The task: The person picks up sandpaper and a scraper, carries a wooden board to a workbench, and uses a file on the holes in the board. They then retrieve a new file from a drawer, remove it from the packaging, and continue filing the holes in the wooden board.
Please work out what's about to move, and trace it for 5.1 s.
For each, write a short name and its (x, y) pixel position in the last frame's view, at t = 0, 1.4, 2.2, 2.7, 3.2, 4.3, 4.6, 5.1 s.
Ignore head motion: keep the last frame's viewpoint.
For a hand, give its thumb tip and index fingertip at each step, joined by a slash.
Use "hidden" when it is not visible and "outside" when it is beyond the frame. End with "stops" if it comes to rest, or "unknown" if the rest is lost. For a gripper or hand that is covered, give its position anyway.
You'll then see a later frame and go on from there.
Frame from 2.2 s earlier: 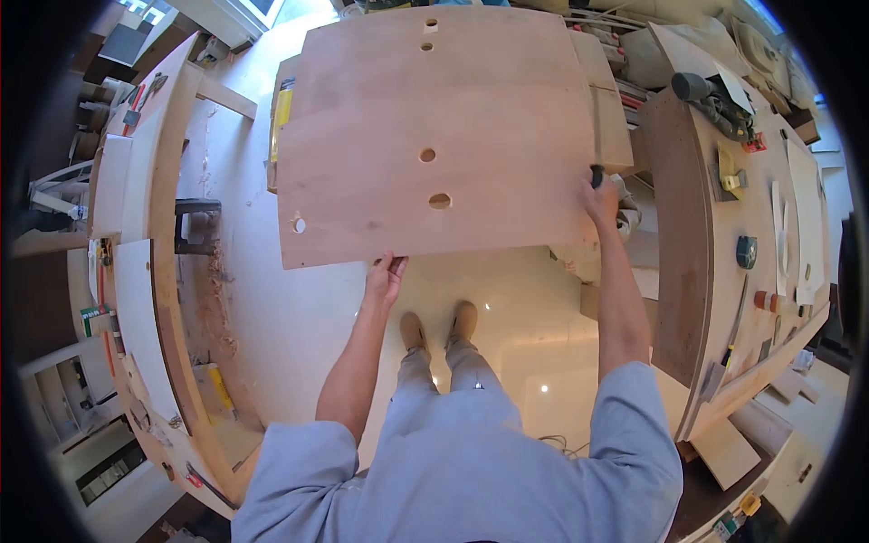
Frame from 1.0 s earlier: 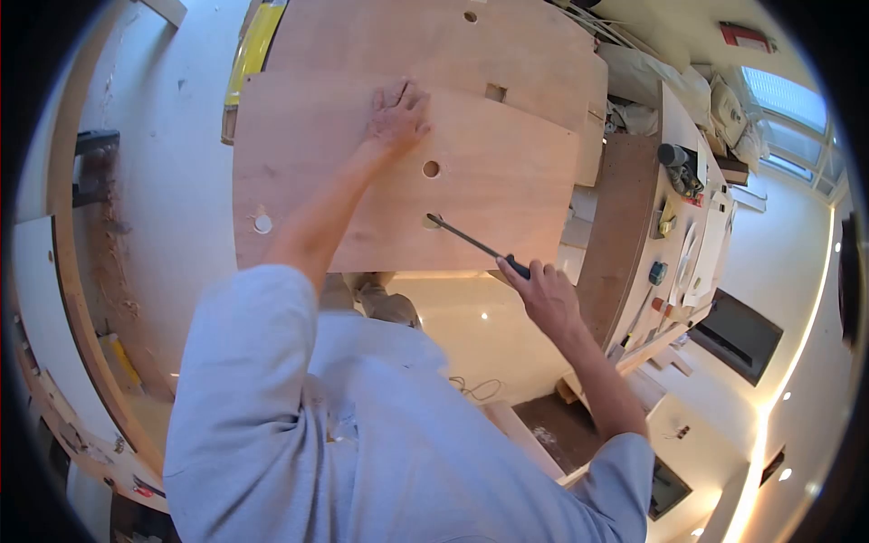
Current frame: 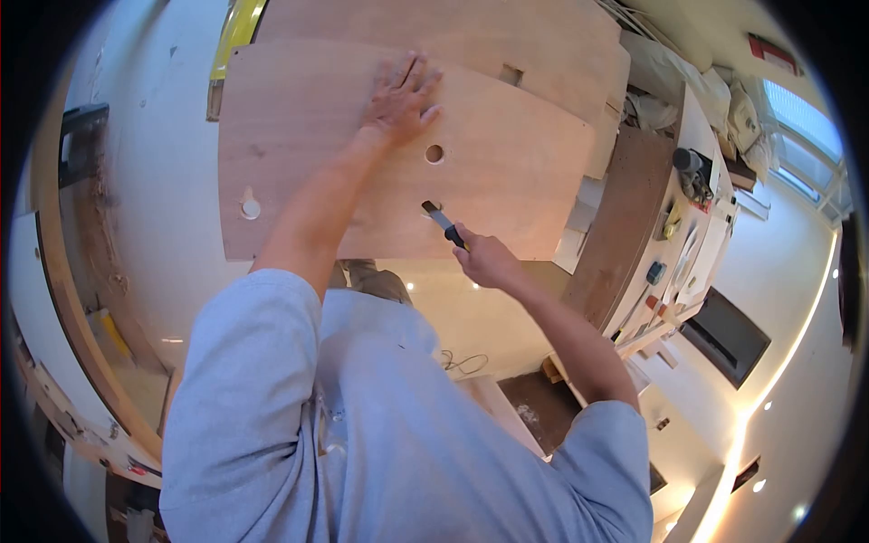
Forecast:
metal file with black and yellow handle: (447, 227) (441, 232) (431, 236) (428, 230) (445, 236) (482, 228) (462, 205) (461, 205)
right hand: (468, 254)/(463, 226) (449, 258)/(453, 228) (440, 250)/(425, 249) (428, 251)/(424, 243) (472, 246)/(449, 247) (513, 262)/(499, 237) (480, 220)/(490, 208) (484, 221)/(488, 213)

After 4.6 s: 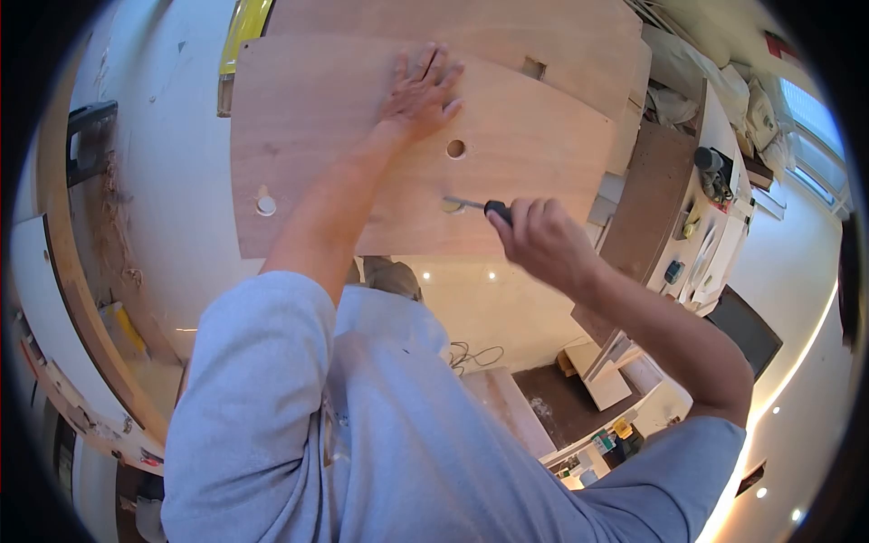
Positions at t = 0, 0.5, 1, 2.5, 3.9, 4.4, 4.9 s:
metal file with black and yellow handle: (486, 206) (483, 204) (471, 213) (462, 214) (466, 211) (487, 209) (491, 238)
right hand: (504, 223)/(515, 209) (507, 221)/(511, 212) (500, 234)/(486, 217) (484, 247)/(481, 217) (482, 234)/(481, 212) (518, 215)/(520, 206) (513, 268)/(511, 245)

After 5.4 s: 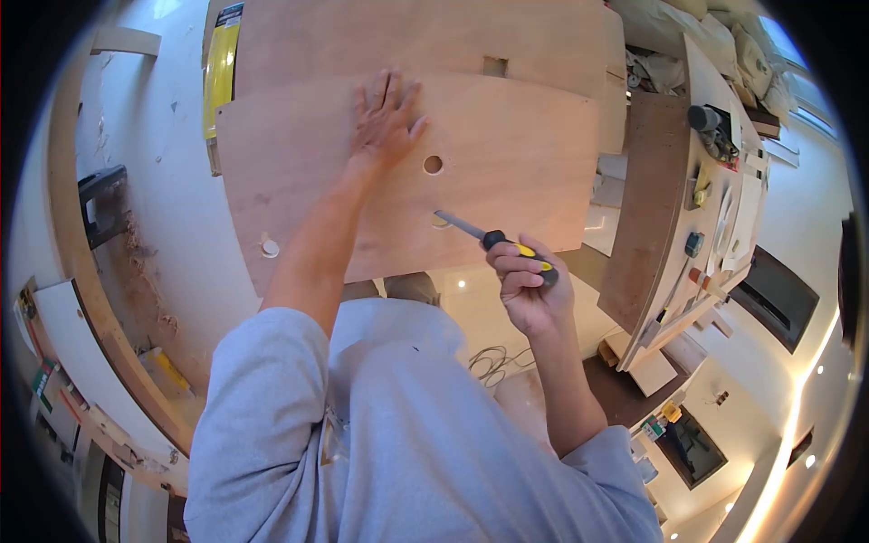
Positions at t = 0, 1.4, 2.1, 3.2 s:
metal file with black and yellow handle: (487, 239) (420, 236) (463, 230) (438, 270)
right hand: (528, 235)/(509, 241) (403, 235)/(410, 237) (475, 218)/(469, 222) (433, 290)/(441, 256)

